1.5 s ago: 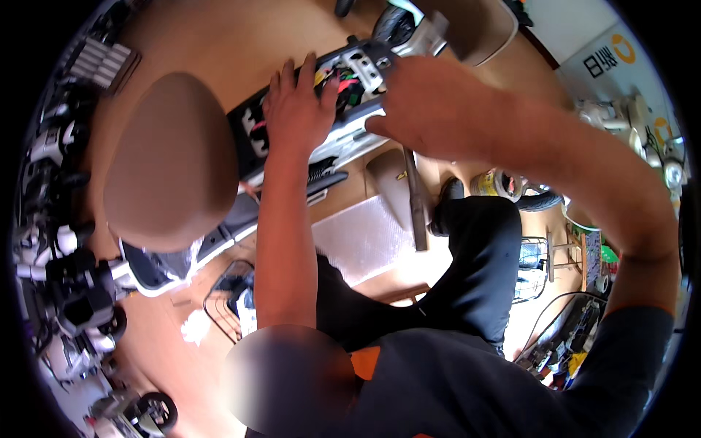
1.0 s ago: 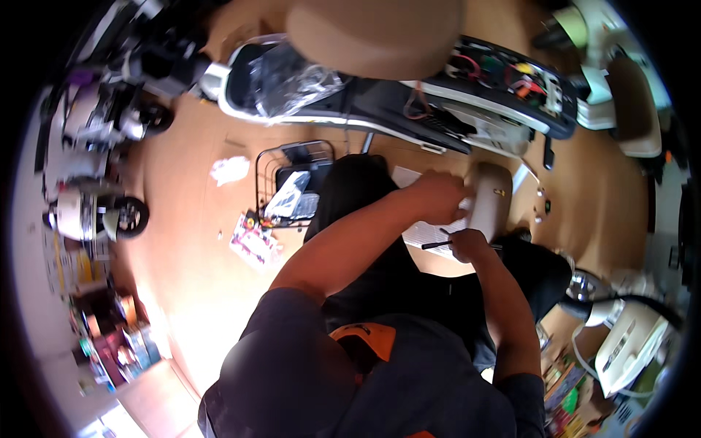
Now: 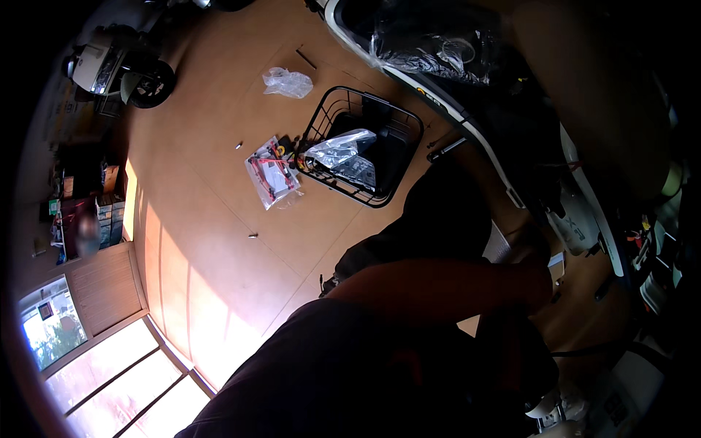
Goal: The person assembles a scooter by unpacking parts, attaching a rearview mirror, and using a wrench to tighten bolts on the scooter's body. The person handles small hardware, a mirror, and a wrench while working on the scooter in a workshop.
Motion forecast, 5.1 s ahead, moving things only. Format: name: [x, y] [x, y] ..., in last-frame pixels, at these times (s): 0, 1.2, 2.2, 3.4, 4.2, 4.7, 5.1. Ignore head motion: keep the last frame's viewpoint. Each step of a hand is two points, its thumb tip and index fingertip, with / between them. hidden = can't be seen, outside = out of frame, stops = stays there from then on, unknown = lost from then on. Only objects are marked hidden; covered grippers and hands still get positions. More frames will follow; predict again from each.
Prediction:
black part wrapped in clear plastic: [356, 172] [356, 172] [356, 172] [356, 172] [361, 170] [377, 174] [423, 218]
translucent white plastic bag: [337, 148] [337, 148] [347, 137] [343, 131] [346, 135] hidden hidden
left hand: [527, 302]/[526, 295] [528, 295]/[527, 285] [341, 153]/[331, 128] [321, 136]/[317, 130] [343, 173]/[356, 157] [354, 198]/[364, 194] [387, 244]/[383, 254]
right hand: [474, 263]/[473, 260] [462, 271]/[464, 262] [471, 301]/[477, 288] [469, 303]/[477, 289] [470, 301]/[477, 284] [473, 300]/[479, 283] [476, 301]/[485, 282]

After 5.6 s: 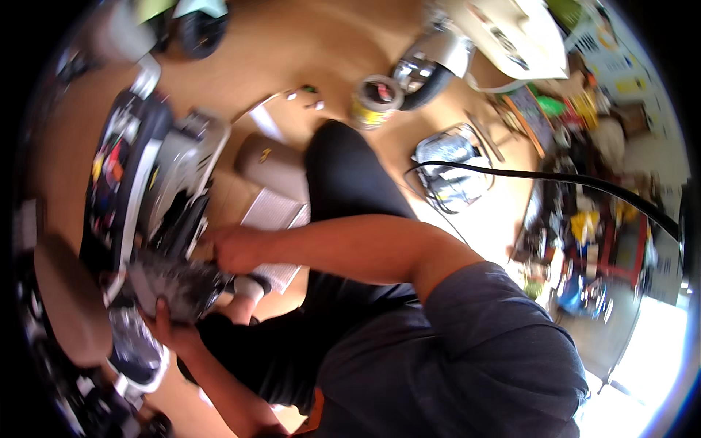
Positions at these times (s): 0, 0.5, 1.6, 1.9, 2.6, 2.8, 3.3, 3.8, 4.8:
black part wrapped in clear plastic: [175, 286] [196, 298] [247, 278] [249, 277] [248, 278] [244, 276] [211, 268] [201, 260] [206, 236]
left hand: [157, 302]/[144, 283] [173, 301]/[186, 287] [248, 287]/[229, 269] [251, 287]/[232, 268] [250, 285]/[232, 270] [244, 278]/[227, 268] [188, 270]/[192, 263] [203, 278]/[195, 259] [213, 256]/[202, 256]
right hand: [224, 263]/[204, 244] [236, 315]/[232, 308] [291, 293]/[285, 282] [291, 292]/[285, 281] [291, 285]/[288, 281] [290, 287]/[288, 280] [254, 286]/[247, 253] [230, 251]/[212, 237] [228, 228]/[229, 213]

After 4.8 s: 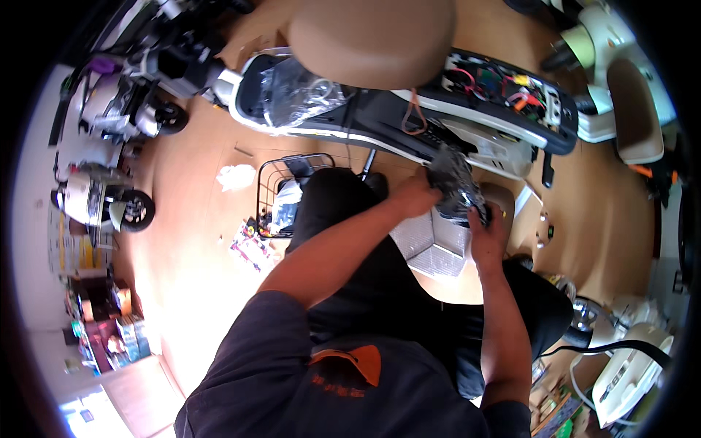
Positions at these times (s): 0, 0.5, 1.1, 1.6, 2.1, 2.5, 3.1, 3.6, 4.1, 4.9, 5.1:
black part wrapped in clear plastic: [456, 185] [448, 240] hidden hidden hidden hidden hidden hidden hidden hidden [311, 207]
translucent white plastic bag: [287, 204] [287, 204] [287, 204] [287, 204] [287, 204] [287, 204] [289, 198] [308, 202] [272, 223] [266, 263] [284, 261]
dark metal folding footrest: hidden hidden hidden hidden hidden hidden hidden hidden [275, 224] [289, 256] [300, 266]
left hand: [436, 193]/[425, 176] [379, 243]/[382, 235] [338, 333]/[336, 334] [340, 290]/[341, 291] [334, 291]/[334, 294] [316, 247]/[319, 248] [297, 214]/[282, 200] [306, 220]/[294, 212] [266, 230]/[273, 217] [253, 271]/[275, 241] [272, 269]/[293, 241]
right hand: [471, 209]/[479, 205] [460, 236]/[471, 231] [454, 259]/[466, 254] [458, 261]/[470, 258] [457, 260]/[466, 256] [459, 263]/[468, 257] [465, 280]/[470, 269] [456, 260]/[466, 251] [465, 220]/[471, 216] [320, 208]/[327, 200] [321, 215]/[325, 212]

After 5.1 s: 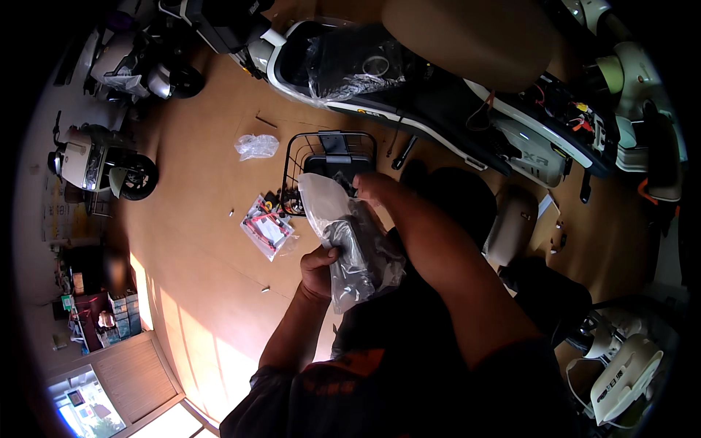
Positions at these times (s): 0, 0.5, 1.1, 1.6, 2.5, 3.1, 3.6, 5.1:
black part wrapped in clear plastic: [346, 186] [345, 213] hidden hidden hidden hidden hidden hidden
translucent white plastic bag: [348, 243] [406, 258] [515, 270] [514, 273] [530, 264] [515, 257] [494, 254] [455, 138]
dark metal folding footrest: [361, 250] [410, 273] hidden hidden hidden [514, 270] [494, 257] [553, 259]
left hand: [329, 252]/[353, 221] [386, 246]/[416, 232] [536, 253]/[537, 242] [517, 271]/[517, 262] [491, 248]/[495, 238] [509, 243]/[512, 239] [502, 235]/[496, 240] [377, 105]/[418, 100]
right hand: [357, 196]/[360, 193] [460, 179]/[455, 159] [533, 257]/[538, 251] [524, 274]/[525, 273] [564, 273]/[565, 269] [543, 250]/[543, 248] [501, 260]/[501, 256] [573, 249]/[557, 232]

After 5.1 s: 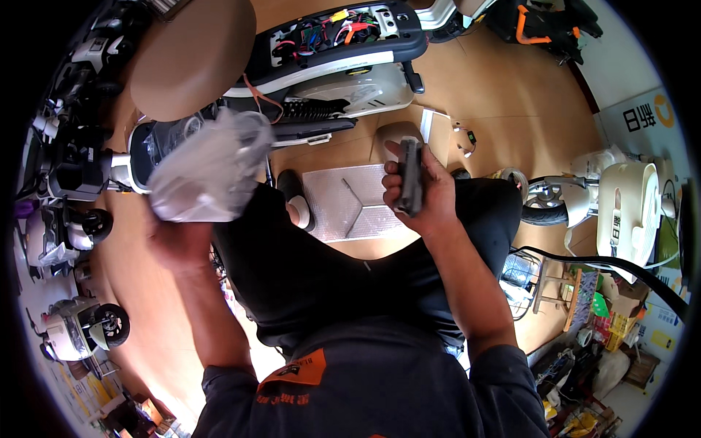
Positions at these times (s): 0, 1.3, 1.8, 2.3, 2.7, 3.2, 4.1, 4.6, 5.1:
translucent white plastic bag: [210, 168] [214, 229] [247, 224] hidden hidden hidden hidden [240, 228] [240, 228]
dark metal folding footrest: [410, 175] [401, 193] [399, 203] [371, 145] [362, 171] [364, 161] [373, 165] [353, 176] [337, 208]
left hand: [142, 203]/[156, 177] [195, 235]/[197, 228] [235, 215]/[244, 216] [362, 119]/[377, 131] [359, 145]/[371, 149] [365, 154]/[361, 150] [373, 145]/[376, 142] [343, 153]/[357, 160] [316, 182]/[331, 187]
right hand: [425, 149]/[394, 147] [398, 170]/[383, 178] [398, 180]/[391, 189] [378, 121]/[370, 121] [365, 179]/[367, 154] [363, 171]/[374, 153] [379, 147]/[376, 153] [356, 156]/[359, 166] [332, 206]/[332, 189]

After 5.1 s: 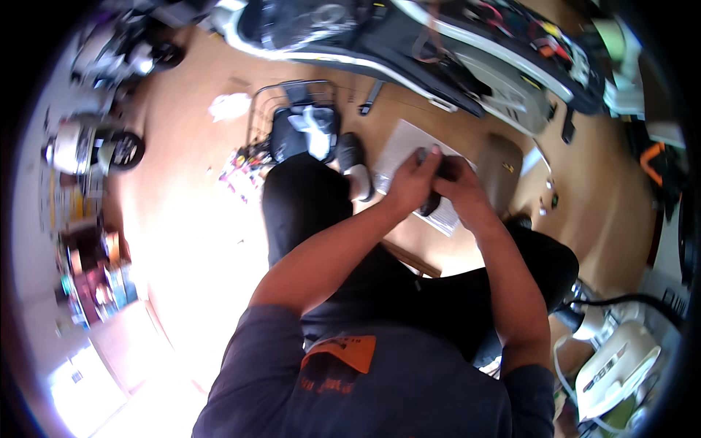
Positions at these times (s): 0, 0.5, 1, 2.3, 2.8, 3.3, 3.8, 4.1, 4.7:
Y-shaped socket wrench: [431, 190] [431, 190] [431, 190] [435, 200] [439, 198] [481, 212] [465, 213] [456, 211] [470, 217]
dark metal folding footrest: [433, 184] hidden hidden [479, 199] [464, 184] [417, 145] [427, 151] stops
left hand: [434, 148]/[437, 160] [477, 176]/[472, 172] [475, 180]/[457, 160] [484, 203]/[476, 201] [476, 193]/[456, 178] [408, 110]/[418, 122] [410, 120]/[424, 127] [418, 120]/[431, 131] [413, 115]/[433, 127]
right hand: [431, 179]/[438, 163] [465, 193]/[474, 176] [471, 191]/[478, 167] [431, 200]/[442, 194] [428, 187]/[434, 185] [461, 181]/[463, 200] [448, 179]/[449, 195] [446, 178]/[444, 193] [450, 184]/[451, 202]

